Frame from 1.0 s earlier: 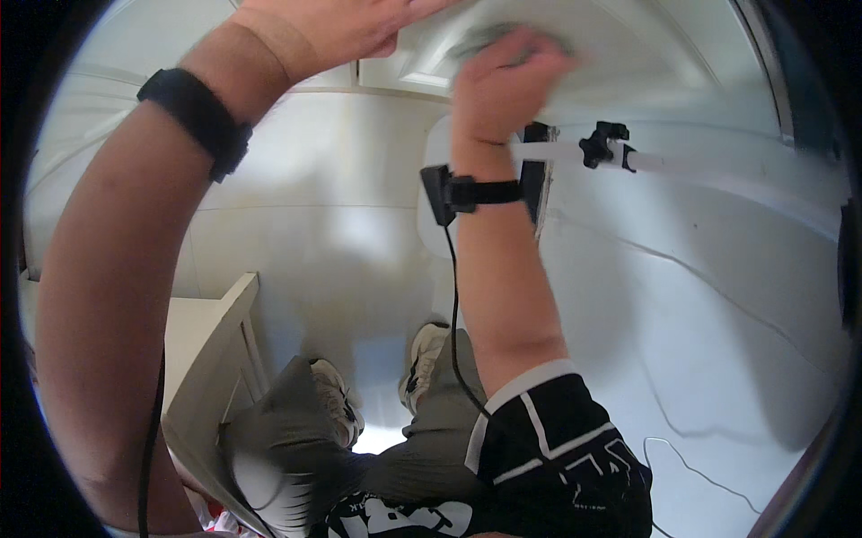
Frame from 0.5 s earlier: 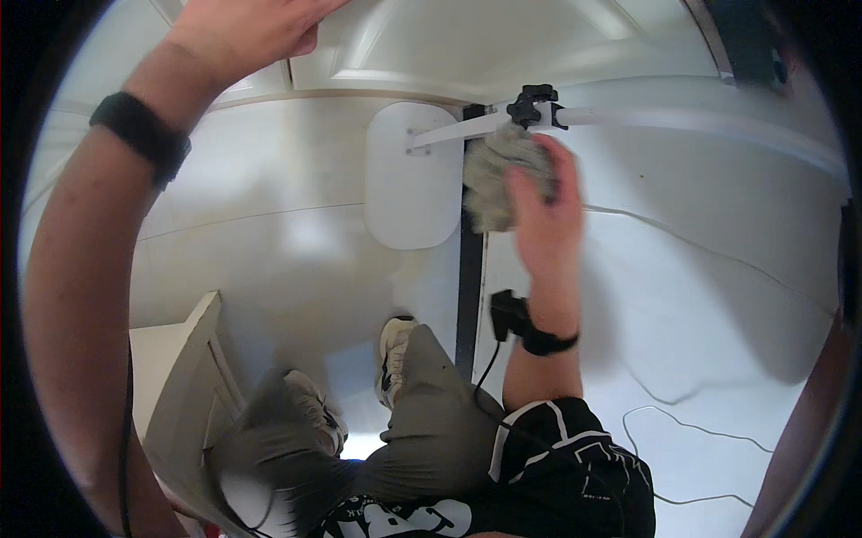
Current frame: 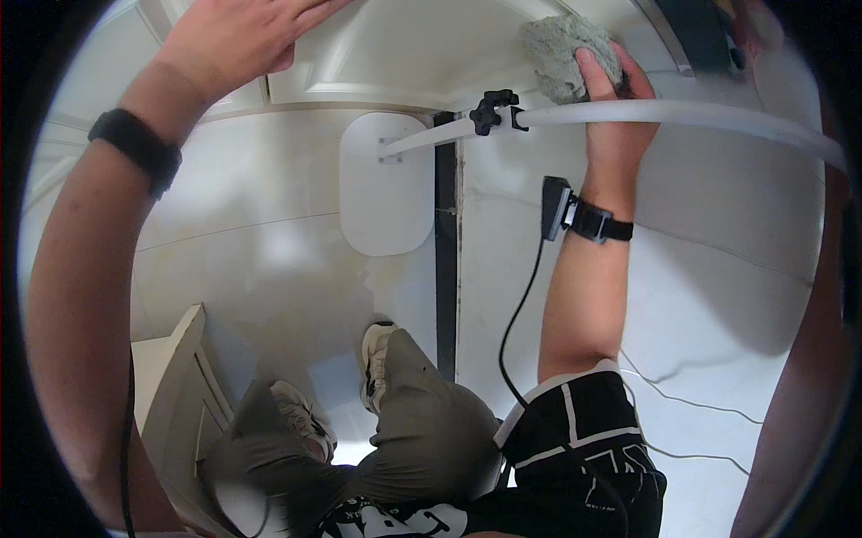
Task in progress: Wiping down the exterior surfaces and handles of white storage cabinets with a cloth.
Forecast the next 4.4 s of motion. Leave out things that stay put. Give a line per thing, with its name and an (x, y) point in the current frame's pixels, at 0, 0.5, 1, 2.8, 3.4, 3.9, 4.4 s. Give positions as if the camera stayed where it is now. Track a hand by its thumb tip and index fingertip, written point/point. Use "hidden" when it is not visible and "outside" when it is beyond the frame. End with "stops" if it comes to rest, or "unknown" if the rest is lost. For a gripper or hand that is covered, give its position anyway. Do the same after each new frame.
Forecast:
gray-green cleaning cloth: (567, 56) (564, 58) (500, 82) (430, 114) (453, 163) (398, 103) (297, 129)
left hand: (276, 39)/outside (289, 34)/outside (299, 7)/outside unknown
right hand: (576, 52)/(602, 41) (563, 43)/(588, 48) (520, 72)/(521, 69) (433, 118)/(436, 104) (458, 161)/(446, 155) (376, 107)/(385, 103) (310, 133)/(320, 118)

